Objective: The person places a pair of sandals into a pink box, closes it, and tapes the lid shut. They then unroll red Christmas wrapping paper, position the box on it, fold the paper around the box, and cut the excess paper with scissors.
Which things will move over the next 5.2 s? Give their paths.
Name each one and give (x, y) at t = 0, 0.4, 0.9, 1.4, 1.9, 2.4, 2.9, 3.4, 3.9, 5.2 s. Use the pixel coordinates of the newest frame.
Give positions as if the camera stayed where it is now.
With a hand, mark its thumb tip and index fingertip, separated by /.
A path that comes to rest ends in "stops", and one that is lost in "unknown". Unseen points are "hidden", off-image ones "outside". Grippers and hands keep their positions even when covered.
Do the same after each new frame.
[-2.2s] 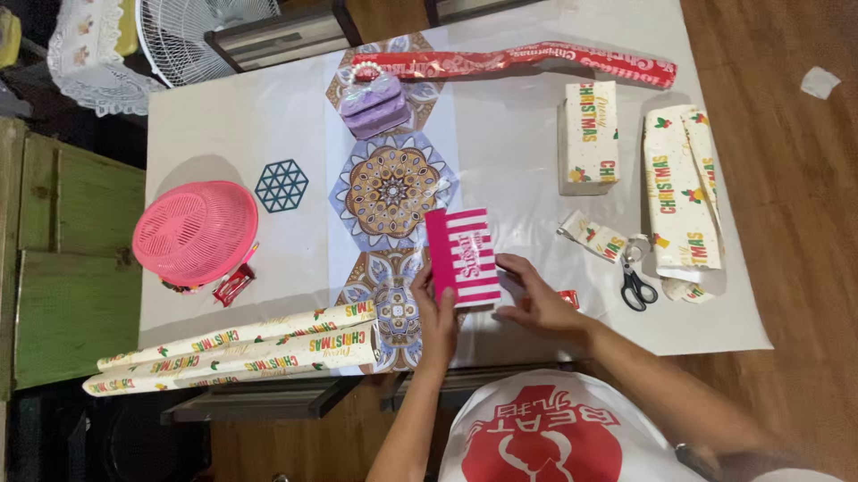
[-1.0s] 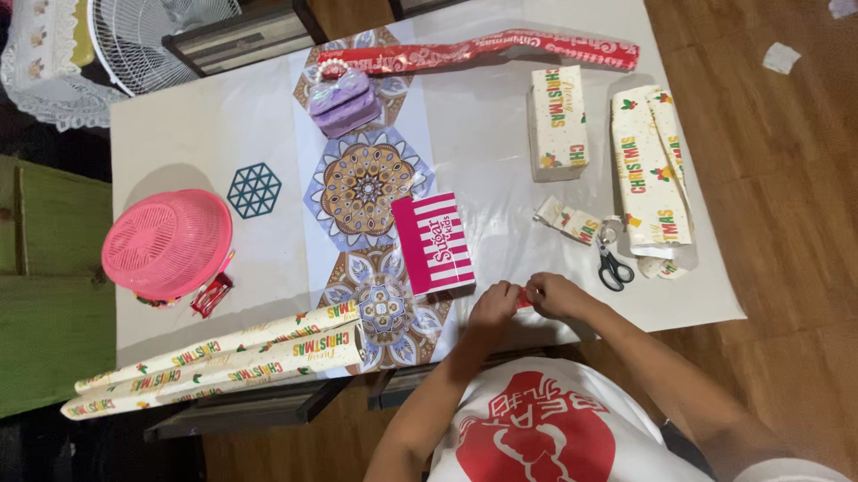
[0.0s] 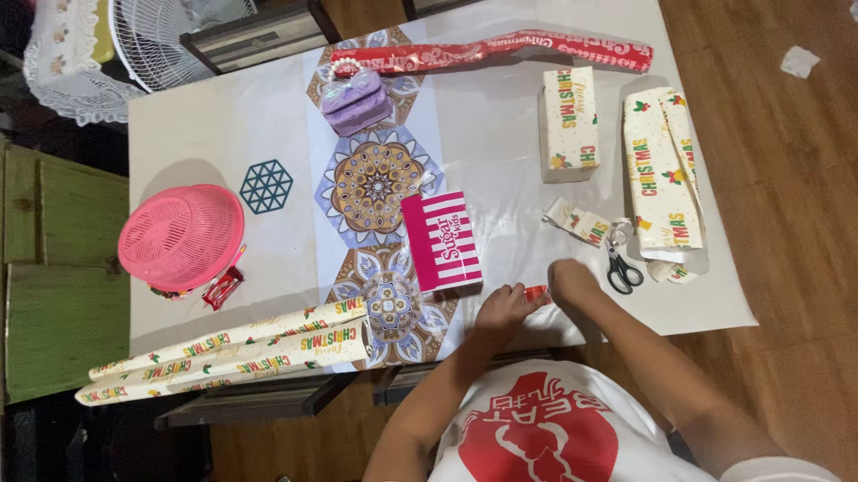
pink Sugar Kids shoe box: (442, 242) (442, 242) (448, 245) (449, 246) (450, 248) (448, 248) (444, 245) (452, 243) (520, 237) (539, 230)
left hand: (523, 307)/(549, 297) (477, 328)/(474, 318) (459, 297)/(440, 269) (458, 296)/(441, 266) (457, 298)/(442, 267) (457, 300)/(441, 269) (456, 297)/(440, 267) (465, 297)/(440, 266) (546, 290)/(545, 258) (360, 353)/(345, 327)
right hand: (559, 283)/(559, 281) (508, 221)/(511, 217) (448, 239)/(454, 244) (447, 241)/(457, 250) (444, 246)/(459, 245) (445, 251)/(442, 197) (432, 250)/(442, 191) (450, 225)/(455, 179) (579, 225)/(606, 188) (542, 250)/(537, 251)

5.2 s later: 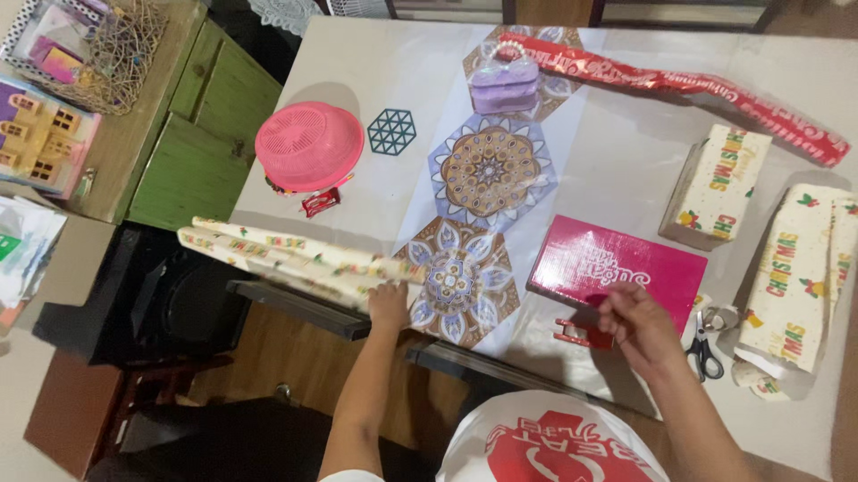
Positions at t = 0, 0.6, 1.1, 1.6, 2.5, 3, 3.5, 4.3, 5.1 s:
red Christmas wrapping paper roll: (677, 83) (677, 83) (677, 83) (673, 80) (509, 165) (468, 223) (478, 246) (457, 222) (444, 243)
red Christmas wrapping paper sheet with white back: hidden hidden hidden hidden hidden hidden (515, 217) (503, 291) (492, 287)
left hand: (402, 309)/(400, 282) (411, 276)/(383, 256) (460, 284)/(462, 285) (487, 274)/(486, 273) (545, 179)/(527, 165) (479, 208)/(440, 181) (468, 198)/(444, 178) (445, 181)/(465, 171) (459, 247)/(428, 229)
right hand: (622, 300)/(616, 298) (615, 295)/(612, 295) (655, 184)/(662, 179) (683, 108)/(699, 80) (581, 237)/(580, 238) (511, 251)/(525, 241) (531, 230)/(534, 234) (471, 190)/(486, 207) (480, 217)/(491, 233)

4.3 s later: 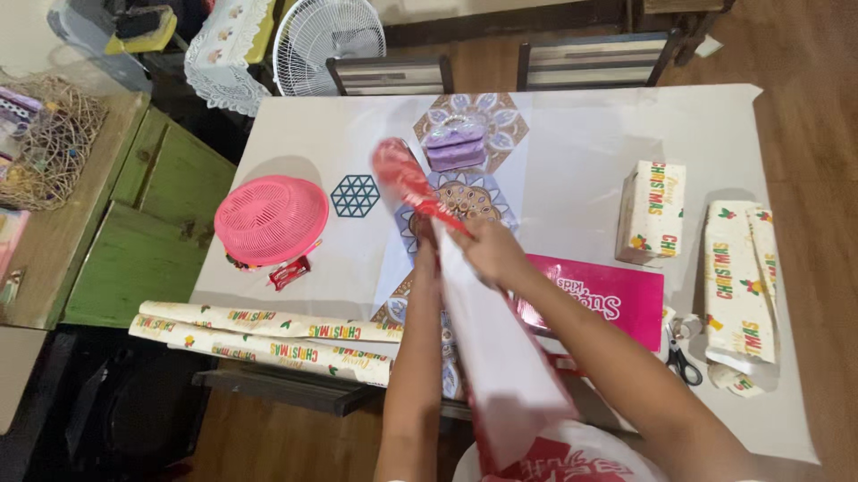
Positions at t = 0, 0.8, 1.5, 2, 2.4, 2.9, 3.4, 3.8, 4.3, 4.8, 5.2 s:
red Christmas wrapping paper roll: (440, 261) (424, 285) (427, 297) (416, 285) (400, 282) (374, 262) (382, 271) (390, 273) (400, 288) (392, 290) (394, 276)
red Christmas wrapping paper sheet with white back: (489, 321) (476, 322) (487, 297) (474, 300) (472, 296) (468, 263) (490, 266) (505, 275) (499, 289) (507, 287) (524, 283)
left hand: (421, 227)/(437, 217) (438, 289)/(406, 276) (420, 281)/(389, 271) (429, 289)/(420, 273) (405, 275)/(384, 270) (370, 250)/(371, 255) (378, 257)/(379, 252) (380, 251)/(364, 251) (407, 272)/(391, 249) (387, 276)/(383, 264) (402, 294)/(387, 266)
right hand: (449, 230)/(464, 245) (456, 256)/(468, 270) (507, 228)/(510, 234) (502, 247)/(508, 257) (519, 252)/(523, 257) (544, 230)/(545, 238) (584, 214)/(584, 229) (574, 204)/(577, 208) (552, 215)/(560, 226) (577, 211)/(584, 220) (615, 215)/(620, 224)

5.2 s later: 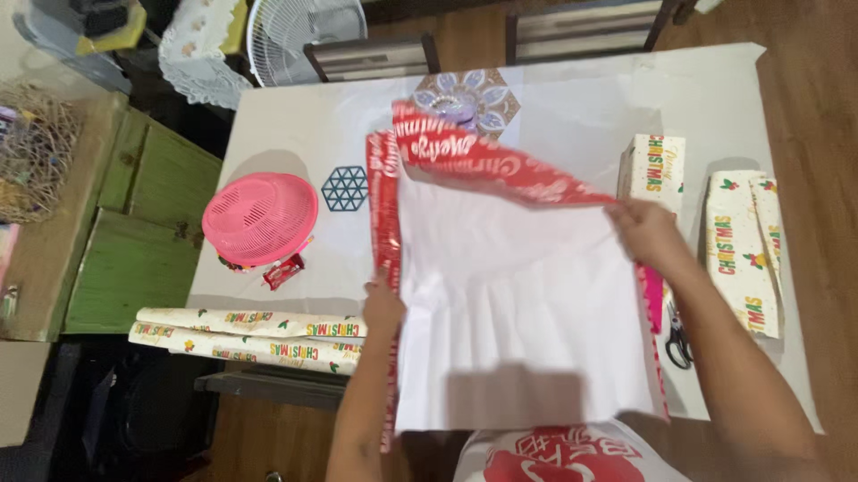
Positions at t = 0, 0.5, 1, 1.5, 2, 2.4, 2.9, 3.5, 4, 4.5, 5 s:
pink Sugar Kids shoe box: (652, 295) hidden hidden hidden hidden hidden hidden (621, 295) (590, 292) (583, 294) (653, 245)
red Christmas wrapping paper roll: (386, 281) (321, 290) (331, 311) (291, 319) (284, 325) (292, 297) (299, 285) (329, 273) stops
red Christmas wrapping paper sheet with white back: (520, 281) (628, 259) (615, 260) (608, 257) (602, 263) (597, 258) (593, 262) (480, 232) (443, 236) (447, 236) (495, 238)
left hand: (396, 297)/(379, 269) (317, 293)/(270, 270) (334, 326)/(299, 326) (289, 330)/(261, 335) (301, 309)/(254, 322) (331, 289)/(287, 294) (368, 284)/(335, 285) (394, 287)/(383, 280) (378, 304)/(355, 290) (513, 285)/(508, 278) (571, 318)/(586, 318)
right hand: (612, 208)/(617, 216) (714, 221)/(718, 236) (704, 226)/(708, 246) (706, 228)/(707, 250) (699, 236)/(704, 261) (694, 252)/(696, 262) (682, 265)/(681, 270) (608, 274)/(609, 250) (624, 264)/(662, 238) (642, 289)/(644, 289) (721, 273)/(768, 248)

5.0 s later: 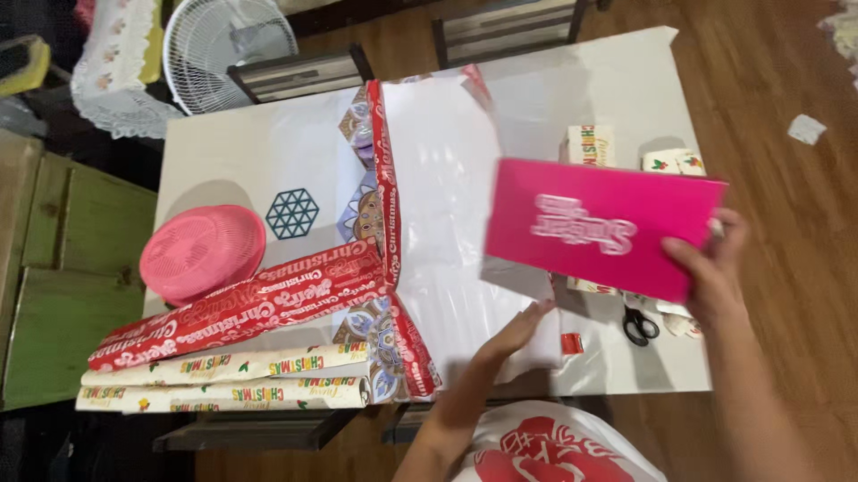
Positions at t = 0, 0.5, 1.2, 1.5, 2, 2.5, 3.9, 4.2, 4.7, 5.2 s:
pink Sugar Kids shoe box: (603, 228) (488, 273) (487, 270) (487, 270) (512, 271) (501, 271) (521, 269) (518, 294) (510, 308) (517, 328)
red tape dispenser: (571, 344) (571, 344) (571, 344) hidden hidden hidden (552, 339) (639, 342) (630, 334) (622, 325)
red Christmas wrapping paper sheet with white back: (459, 234) (485, 231) (487, 222) (488, 229) (498, 229) (488, 224) (506, 232) (506, 232) (502, 241) (507, 244)
left hand: (541, 305)/(556, 302) (515, 343)/(509, 314) (433, 278)/(420, 265) (495, 308)/(487, 273) (455, 305)/(440, 277) (416, 320)/(402, 291) (500, 315)/(508, 244) (497, 339)/(504, 275) (434, 330)/(408, 313) (433, 346)/(425, 337)
right hand: (670, 246)/(711, 216) (534, 263)/(541, 257) (577, 293)/(591, 292) (569, 299)/(581, 293) (599, 310)/(598, 301) (541, 285)/(568, 243) (557, 357)/(558, 313) (659, 345)/(667, 331) (570, 337)/(573, 287) (526, 377)/(496, 299)

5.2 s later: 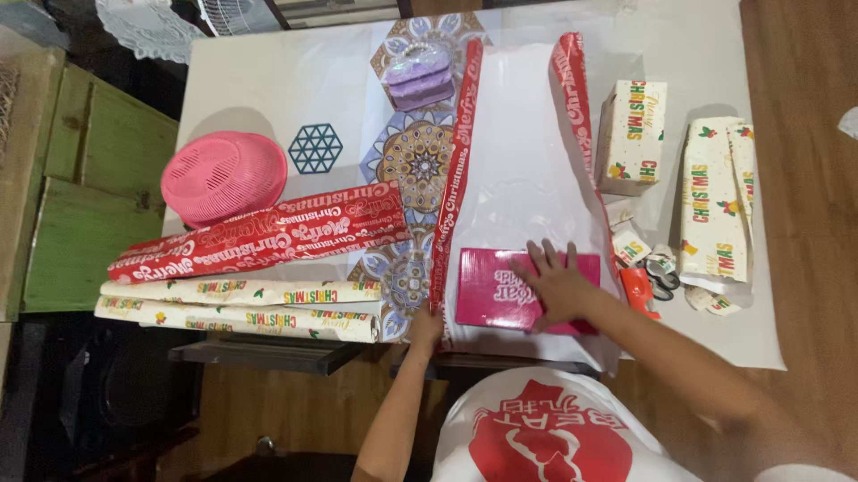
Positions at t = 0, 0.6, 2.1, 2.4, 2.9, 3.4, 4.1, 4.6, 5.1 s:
pink Sugar Kids shoe box: (527, 291) (520, 308) (515, 274) (513, 251) (517, 210) (515, 187) (508, 159) (511, 127) (510, 108)
red Christmas wrapping paper sheet with white back: (521, 208) (520, 208) (512, 187) (512, 187) (512, 187) (512, 187) (513, 201) (515, 210) (508, 212)
left hand: (440, 304)/(431, 296) (435, 285)/(434, 287) (469, 319)/(456, 265) (466, 266)/(449, 235) (463, 187)/(439, 188) (441, 134)/(451, 140) (446, 233)/(425, 211) (414, 297)/(399, 281) (383, 293)/(393, 303)
right hand: (534, 337)/(509, 259) (597, 257)/(608, 246) (563, 324)/(541, 267) (567, 282)/(548, 235) (566, 198)/(574, 182) (581, 133)/(573, 138) (518, 210)/(510, 142) (526, 115)/(504, 105) (535, 192)/(538, 202)

